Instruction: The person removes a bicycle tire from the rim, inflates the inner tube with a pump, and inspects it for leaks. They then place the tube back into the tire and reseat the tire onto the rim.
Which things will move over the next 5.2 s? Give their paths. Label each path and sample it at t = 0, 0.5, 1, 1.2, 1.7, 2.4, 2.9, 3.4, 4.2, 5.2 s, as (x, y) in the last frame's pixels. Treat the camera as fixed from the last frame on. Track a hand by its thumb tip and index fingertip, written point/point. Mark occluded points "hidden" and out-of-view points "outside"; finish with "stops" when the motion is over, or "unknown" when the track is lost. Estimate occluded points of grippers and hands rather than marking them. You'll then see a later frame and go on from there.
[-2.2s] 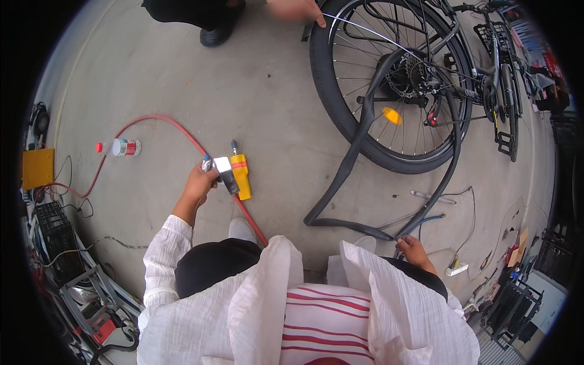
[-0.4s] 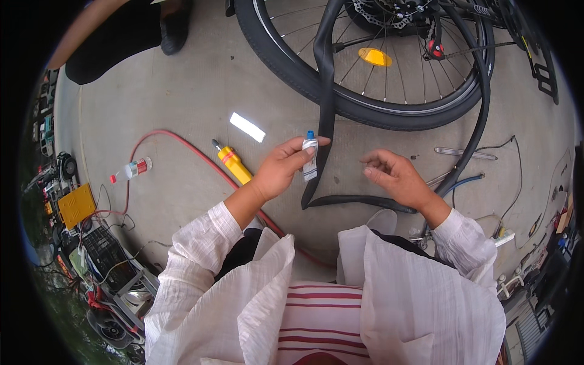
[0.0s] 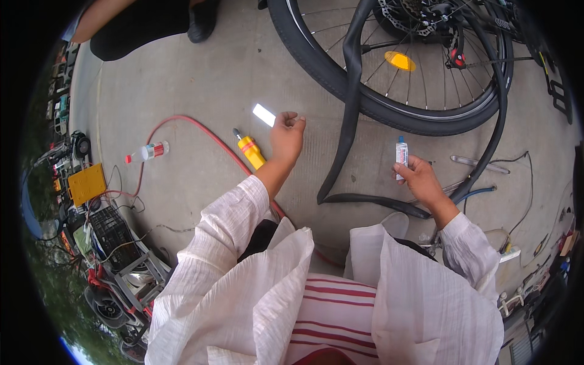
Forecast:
small glue tube with blue cap: (401, 158) (414, 165) (419, 171) stops
silver foil strip of tire patches: (266, 115) (266, 115) (272, 115) (269, 116) (278, 123) (273, 119) (297, 120) (396, 160) hidden hidden
black rubber inner tube: (347, 137) (347, 137) (347, 137) (347, 137) (347, 137) (347, 137) (347, 137) (347, 137) (349, 167) (357, 169)
left hand: (302, 118)/(294, 117) (287, 127)/(278, 132) (285, 131)/(280, 120) (278, 126)/(276, 122) (269, 124)/(278, 113) (281, 136)/(274, 115) (275, 118)/(275, 119) (358, 139)/(363, 136) (348, 197)/(351, 182) (354, 199)/(359, 170)
right hand: (395, 166)/(395, 168) (420, 171)/(424, 168) (424, 184)/(430, 180) (399, 159)/(406, 134) (398, 171)/(400, 156) (393, 177)/(395, 166) (419, 132)/(417, 123) (391, 175)/(393, 172) (362, 151)/(360, 154) (366, 166)/(366, 173)

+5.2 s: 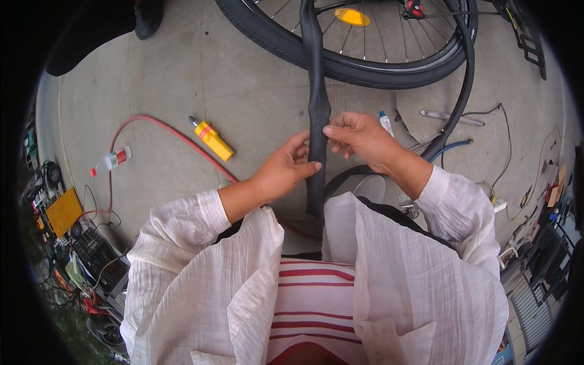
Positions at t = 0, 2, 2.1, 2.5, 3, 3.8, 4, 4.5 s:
black rubber inner tube: (318, 132) (328, 122) (328, 117) (332, 107) (335, 108) (337, 109) (339, 99) (339, 79)
left hand: (320, 165)/(321, 133) (315, 112)/(322, 121) (314, 111)/(322, 118) (323, 121)/(329, 118) (330, 130)/(335, 125) (331, 131)/(339, 122) (329, 121)/(337, 111) (337, 101)/(346, 85)
right hand: (327, 127)/(328, 135) (341, 114)/(337, 125) (341, 103)/(335, 119) (333, 82)/(327, 90) (334, 82)/(331, 97) (336, 83)/(338, 106) (338, 76)/(337, 100) (357, 68)/(338, 87)

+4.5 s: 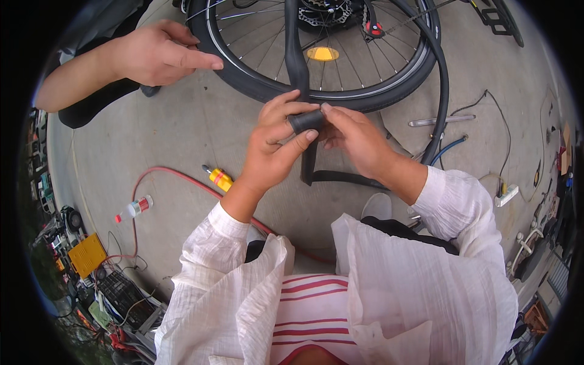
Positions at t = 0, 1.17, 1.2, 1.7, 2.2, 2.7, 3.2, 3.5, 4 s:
black rubber inner tube: (307, 120) (310, 123) (310, 123) (309, 125) (311, 120) (323, 119) (329, 123) stops
left hand: (315, 137)/(319, 121) (297, 124)/(304, 133) (297, 124)/(304, 133) (294, 123)/(311, 124) (303, 126)/(318, 121) (313, 128)/(326, 129) (317, 133)/(325, 141) (316, 133)/(325, 142) (319, 135)/(330, 141)
right hand: (325, 104)/(316, 125) (321, 114)/(323, 126) (321, 114)/(323, 126) (320, 115)/(320, 126) (313, 130)/(311, 125) (329, 117)/(332, 125) (338, 116)/(342, 128) (338, 116)/(340, 128) (342, 117)/(343, 129)

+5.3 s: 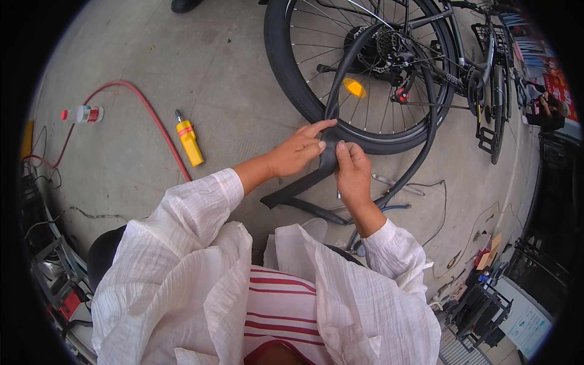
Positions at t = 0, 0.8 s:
left hand: (319, 145)/(322, 156) (302, 158)/(316, 144)
right hand: (340, 146)/(333, 153) (321, 165)/(319, 156)

